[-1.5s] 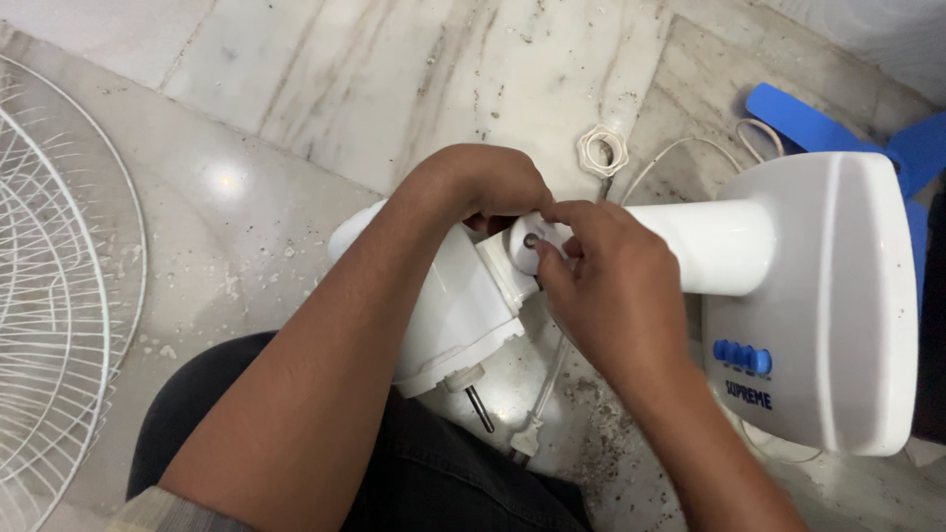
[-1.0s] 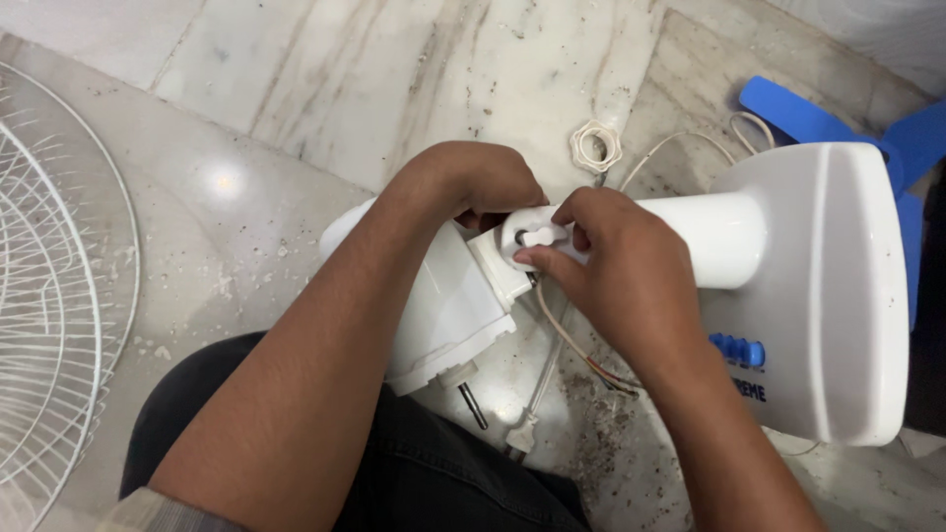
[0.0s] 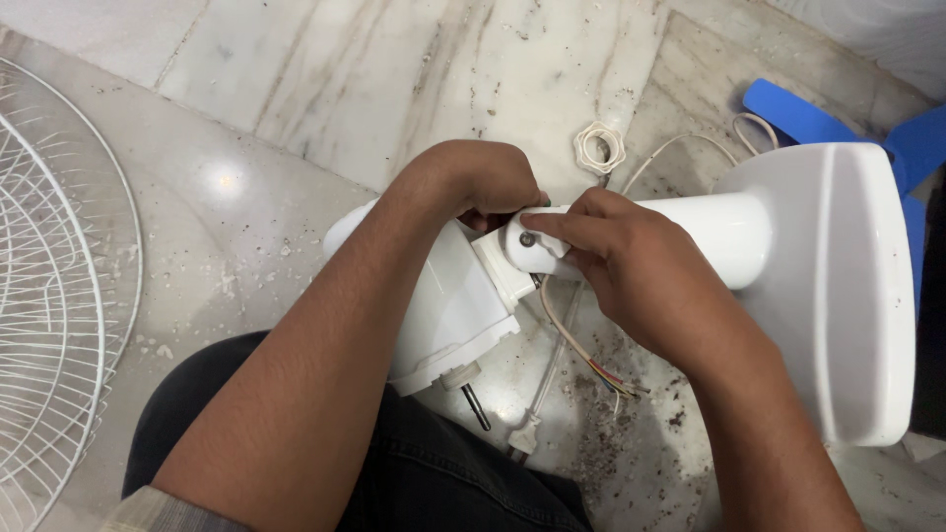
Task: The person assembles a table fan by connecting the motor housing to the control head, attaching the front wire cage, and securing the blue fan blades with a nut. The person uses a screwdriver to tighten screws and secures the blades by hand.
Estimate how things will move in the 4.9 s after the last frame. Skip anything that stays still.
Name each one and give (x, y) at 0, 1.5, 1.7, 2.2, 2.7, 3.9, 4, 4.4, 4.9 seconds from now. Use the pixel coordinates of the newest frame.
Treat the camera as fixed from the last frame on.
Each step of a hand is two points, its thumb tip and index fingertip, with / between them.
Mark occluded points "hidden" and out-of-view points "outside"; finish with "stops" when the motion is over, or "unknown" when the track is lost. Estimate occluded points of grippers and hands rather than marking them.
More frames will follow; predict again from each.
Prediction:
white table fan body with motor and base: (650, 241) (649, 232) (650, 224) (651, 231) (649, 234) (655, 233) (664, 229) (670, 256) (700, 290)
green-handled screwdriver: hidden hidden hidden hidden hidden (589, 162) (557, 216) (498, 294) (518, 205)
left hand: (543, 201)/(514, 223) (533, 210)/(519, 227) (529, 208)/(514, 222) (526, 210)/(519, 222) (530, 203)/(520, 222) (591, 181)/(567, 170) (564, 275)/(535, 224) (462, 323)/(474, 245) (484, 289)/(498, 217)
right hand: (560, 259)/(523, 223) (557, 265)/(519, 235) (558, 255)/(517, 228) (555, 268)/(526, 220) (526, 266)/(578, 238) (735, 302)/(846, 234) (789, 334)/outside (807, 357)/(912, 282) (862, 318)/(892, 286)

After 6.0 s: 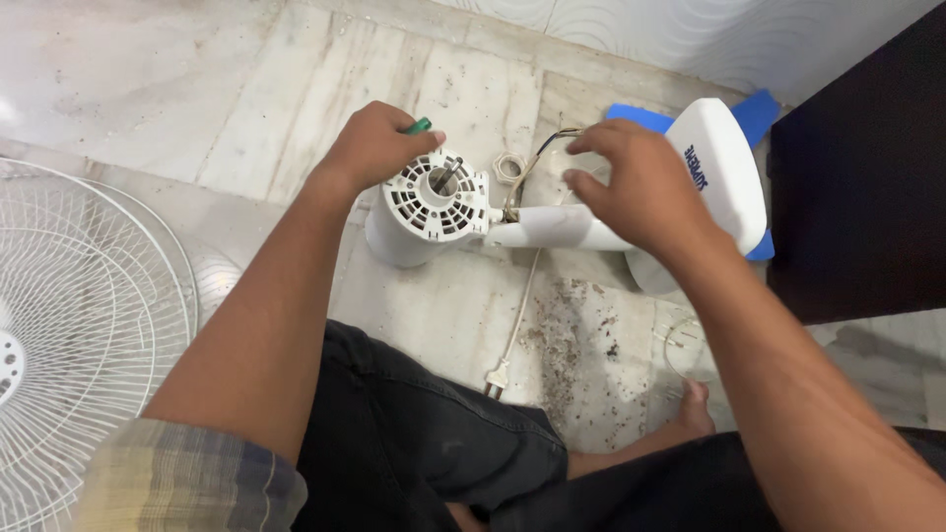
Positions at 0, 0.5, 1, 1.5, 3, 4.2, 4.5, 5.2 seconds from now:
white table fan body with motor and base: (569, 226) (543, 214) stops
green-handled screwdriver: (417, 129) (393, 96) (466, 131) (535, 279) hidden (528, 340) stops
white wire rear grille with open hub: (30, 362) (30, 362) (30, 362) (30, 362) (30, 362) outside outside (425, 147)
left hand: (437, 141)/(409, 161) (411, 89)/(391, 119) (461, 110)/(486, 106) (550, 293)/(527, 276) outside outside outside (105, 192)/(85, 123)
right hand: (570, 179)/(574, 152) (521, 210)/(521, 172) (510, 220)/(505, 169) (569, 317)/(570, 308) outside (126, 238)/(137, 170) (448, 141)/(490, 77) (620, 263)/(643, 225)

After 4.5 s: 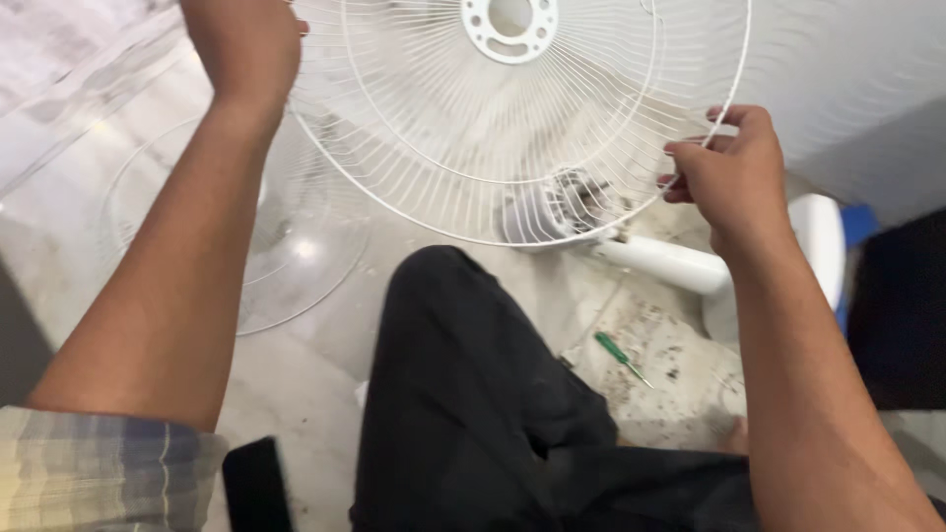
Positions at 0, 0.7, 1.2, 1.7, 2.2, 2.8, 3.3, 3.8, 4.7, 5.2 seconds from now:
white table fan body with motor and base: (665, 263) (665, 263) (665, 263) (665, 263) (665, 263) (671, 234) (667, 241) (654, 259) (673, 257) (678, 245)
white wire rear grille with open hub: (510, 30) (604, 164) (582, 196) (576, 199) (577, 201) (562, 195) (560, 195) (562, 195) (565, 193) (564, 187)
left hand: outside (464, 129)/(472, 91) (466, 146)/(468, 117) (510, 154)/(484, 84) (622, 200)/(613, 198) (603, 173)/(591, 182) (602, 172)/(589, 184) (607, 174)/(596, 182) (602, 168)/(592, 176) (606, 166)/(596, 172)
right hand: (674, 145)/(710, 115) (756, 280)/(780, 260) (719, 303)/(735, 286) (708, 302)/(723, 285) (713, 314)/(730, 289) (718, 283)/(743, 255) (829, 249)/outside (799, 250)/(829, 250) (793, 291)/(829, 292) (782, 300)/(821, 297)

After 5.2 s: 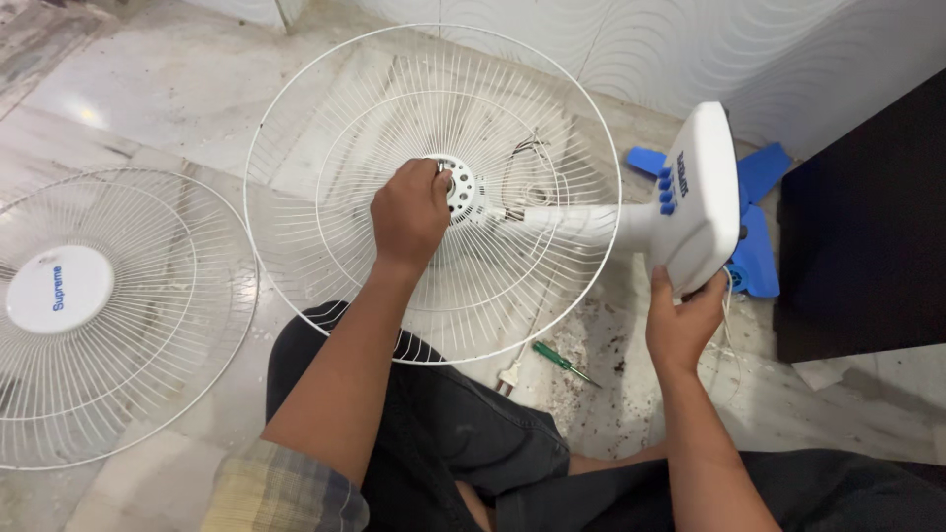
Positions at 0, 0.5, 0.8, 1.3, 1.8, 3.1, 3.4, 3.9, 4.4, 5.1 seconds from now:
white table fan body with motor and base: (569, 223) (574, 230) (566, 238) (553, 246) (548, 240) (555, 261) (563, 263) (553, 252) (563, 265) (562, 251)
white plastic ring nut: (535, 195) (535, 195) (535, 195) (535, 195) (540, 168) (477, 137) (453, 159) (434, 163) (442, 169) (438, 152)
left hand: (444, 176)/(437, 184) (454, 177)/(444, 184) (458, 184)/(450, 186) (464, 179)/(464, 165) (470, 174)/(466, 166) (453, 195)/(444, 176) (449, 183)/(443, 171) (435, 185)/(433, 165) (436, 193)/(423, 144) (452, 183)/(436, 126)
right hand: (657, 272)/(692, 260) (696, 249)/(732, 223) (611, 109)/(615, 89) (560, 152)/(557, 137) (552, 185)/(549, 171) (480, 160)/(487, 151) (446, 188)/(461, 177) (447, 196)/(444, 169) (448, 193)/(454, 170) (456, 185)/(453, 136)

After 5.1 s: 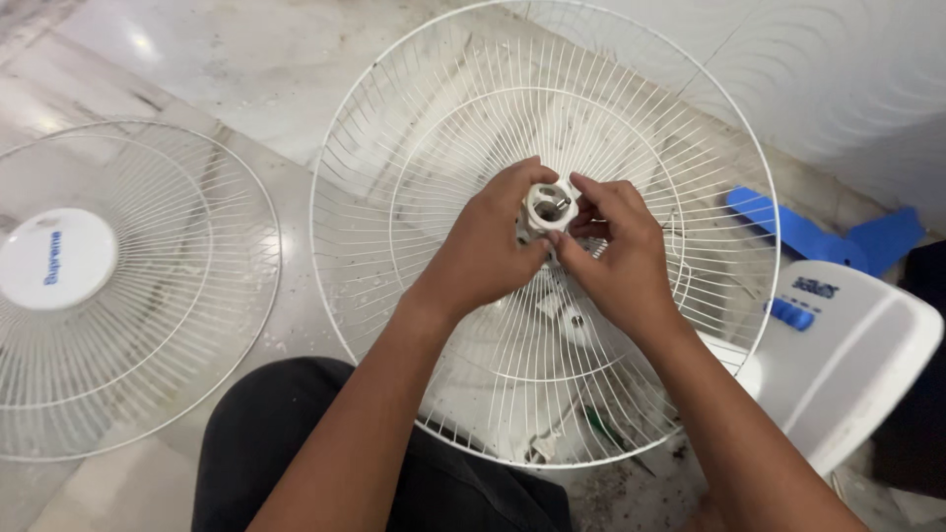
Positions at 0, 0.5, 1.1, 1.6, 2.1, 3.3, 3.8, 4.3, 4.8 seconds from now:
white plastic ring nut: (550, 205) (546, 175) (553, 182) (553, 176) (548, 170) (534, 165) stops
left hand: (553, 238)/(552, 168) (548, 248)/(565, 181) (532, 224)/(561, 185) (543, 239)/(566, 182) (524, 213)/(562, 182) (544, 242)/(553, 181) (537, 236)/(556, 190) (530, 238)/(557, 188) (540, 241)/(557, 190)
right hand: (555, 237)/(567, 178) (560, 251)/(575, 187) (546, 250)/(585, 213) (549, 250)/(583, 218) (555, 247)/(582, 202) (547, 249)/(574, 196) (541, 256)/(579, 213) stops

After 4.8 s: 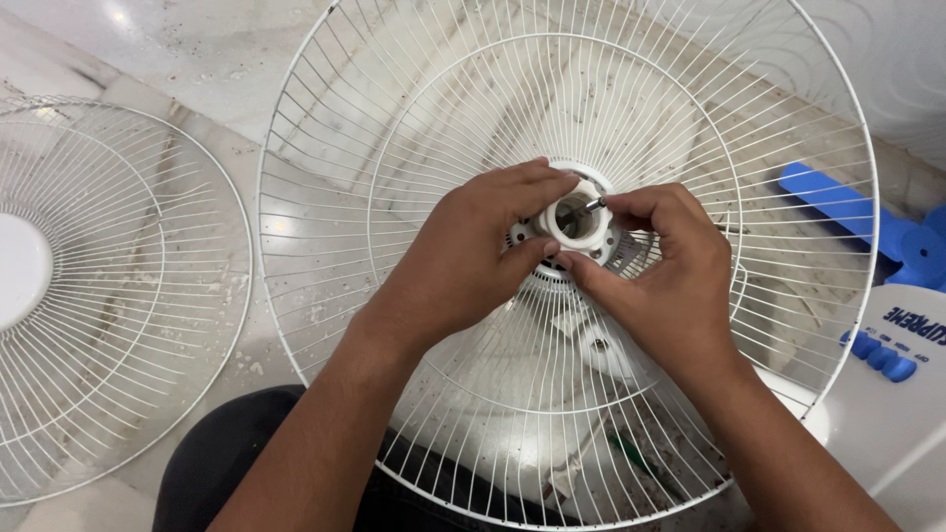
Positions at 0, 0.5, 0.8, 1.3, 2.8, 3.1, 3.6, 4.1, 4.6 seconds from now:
left hand: (559, 249)/(580, 181) (540, 217)/(558, 154) (565, 251)/(573, 181) (550, 215)/(543, 157) (548, 221)/(554, 198) (550, 240)/(566, 183) (567, 258)/(575, 198) stops
right hand: (565, 259)/(607, 211) (564, 274)/(620, 189) (557, 268)/(615, 220) (562, 266)/(618, 224) (564, 271)/(600, 194) (568, 265)/(610, 215) (575, 276)/(621, 251) (575, 280)/(611, 204) (597, 276)/(629, 175)

